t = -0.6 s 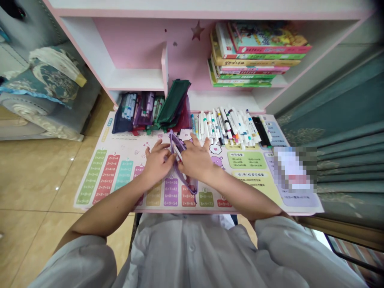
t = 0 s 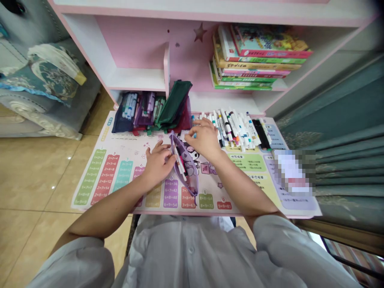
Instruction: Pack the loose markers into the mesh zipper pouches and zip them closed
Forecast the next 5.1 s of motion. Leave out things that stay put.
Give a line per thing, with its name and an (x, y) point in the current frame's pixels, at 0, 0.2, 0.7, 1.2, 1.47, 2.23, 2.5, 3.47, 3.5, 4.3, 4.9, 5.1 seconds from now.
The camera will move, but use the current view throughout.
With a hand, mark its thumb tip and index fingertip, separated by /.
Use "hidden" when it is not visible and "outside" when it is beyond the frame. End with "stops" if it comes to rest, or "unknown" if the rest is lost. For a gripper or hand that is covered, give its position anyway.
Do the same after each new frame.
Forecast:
white marker with black cap: hidden hidden hidden hidden (195, 129) (179, 154) (179, 153) (181, 160) (181, 160) (181, 161) hidden hidden
light blue marker: (193, 124) (193, 124) (193, 124) (193, 124) (193, 124) (193, 124) (193, 124) (193, 125) (193, 125) (187, 143) (178, 152) (178, 151)
right hand: (186, 136)/(187, 139) (181, 134)/(185, 136) (181, 135)/(184, 133) (186, 136)/(188, 136) (195, 142)/(198, 147) (183, 166)/(185, 167) (181, 163)/(184, 164) (191, 133)/(194, 130) (191, 133)/(194, 130) (192, 154)/(199, 159) (179, 162)/(180, 159) (180, 160)/(179, 159)

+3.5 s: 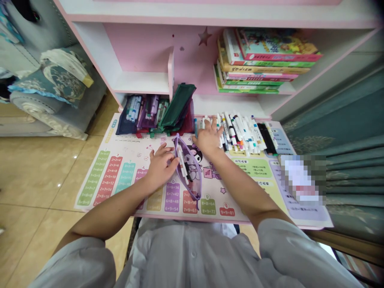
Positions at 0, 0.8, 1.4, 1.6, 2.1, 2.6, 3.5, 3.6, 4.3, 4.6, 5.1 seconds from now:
light blue marker: (196, 128) (189, 148) (180, 156) (180, 155) (180, 162) (181, 162) hidden hidden hidden hidden hidden
pale green marker: (200, 131) (200, 131) (200, 131) (200, 131) (200, 131) (198, 134) (186, 152) (186, 158) (181, 156) (183, 163) (184, 162)
right hand: (194, 136)/(197, 133) (195, 158)/(201, 163) (181, 165)/(182, 162) (182, 164)/(181, 162) (196, 141)/(200, 137) (196, 142)/(201, 138) (191, 162)/(195, 166) (191, 165)/(193, 167) (183, 163)/(186, 165) (199, 136)/(200, 136) (196, 142)/(200, 139)

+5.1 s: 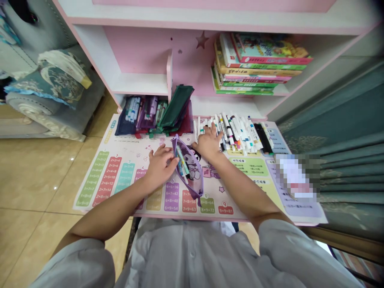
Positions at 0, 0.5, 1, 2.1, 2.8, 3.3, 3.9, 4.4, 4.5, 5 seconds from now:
plain white marker: (196, 130) (192, 132) (186, 151) (184, 155) (185, 158) (186, 158) (185, 158) hidden hidden hidden
white marker with teal band: hidden hidden (202, 130) (202, 130) (202, 130) (202, 130) (202, 132) (186, 151) (185, 156) (181, 156)
right hand: (194, 142)/(198, 139) (194, 145)/(195, 147) (193, 166)/(199, 173) (190, 164)/(190, 163) (198, 137)/(203, 133) (199, 141)/(203, 138) (199, 141)/(203, 139) (188, 163)/(190, 164) (188, 166)/(189, 167) (183, 165)/(184, 160)

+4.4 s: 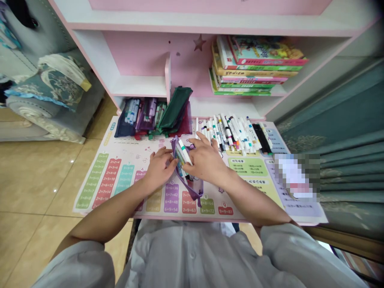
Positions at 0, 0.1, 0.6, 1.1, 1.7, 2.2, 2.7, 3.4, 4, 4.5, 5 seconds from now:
purple mesh zipper pouch: (187, 172) (187, 172) (187, 172) (189, 170) (187, 169) (177, 172) (177, 161) (169, 156) stops
white marker with teal band: (185, 152) (184, 157) (180, 157) (183, 164) (181, 164) (177, 169) (178, 159) hidden hidden hidden hidden
left hand: (175, 160)/(173, 166) (176, 160)/(174, 166) (175, 160)/(174, 165) (175, 160)/(174, 166) (172, 160)/(174, 164) (172, 160)/(171, 165) (161, 154)/(161, 157) (205, 154)/(200, 161) (202, 154)/(201, 157) (201, 155)/(200, 160) (200, 155)/(199, 160)
right hand: (188, 164)/(189, 165) (187, 167)/(189, 168) (182, 166)/(183, 161) (189, 152)/(189, 154) (184, 140)/(174, 139) (194, 146)/(191, 148) (205, 155)/(208, 159) (206, 157)/(205, 161) (205, 159)/(207, 161) (206, 160)/(209, 162) (208, 160)/(211, 161)

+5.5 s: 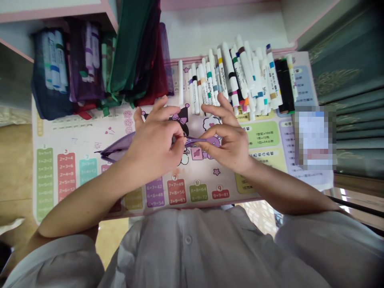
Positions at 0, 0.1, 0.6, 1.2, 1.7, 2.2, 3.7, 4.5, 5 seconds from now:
purple mesh zipper pouch: (131, 146) (131, 146) (182, 142) (180, 143) (176, 142) (173, 143) (164, 146) (157, 146) (156, 147)
left hand: (181, 138)/(180, 145) (182, 139)/(181, 145) (178, 138)/(175, 145) (176, 138)/(172, 147) (172, 139)/(168, 147) (169, 139)/(165, 148) (156, 139)/(153, 149) (148, 141)/(147, 151) (143, 141)/(142, 152)

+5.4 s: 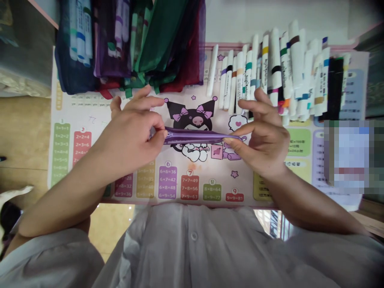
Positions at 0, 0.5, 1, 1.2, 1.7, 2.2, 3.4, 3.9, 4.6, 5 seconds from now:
left hand: (164, 130)/(163, 140) (158, 130)/(156, 140) (154, 131)/(149, 138) (153, 131)/(148, 139) (148, 131)/(143, 139) (145, 131)/(140, 138) (133, 128)/(130, 137) (129, 129)/(127, 135) (126, 123)/(121, 126) (122, 125)/(117, 125)

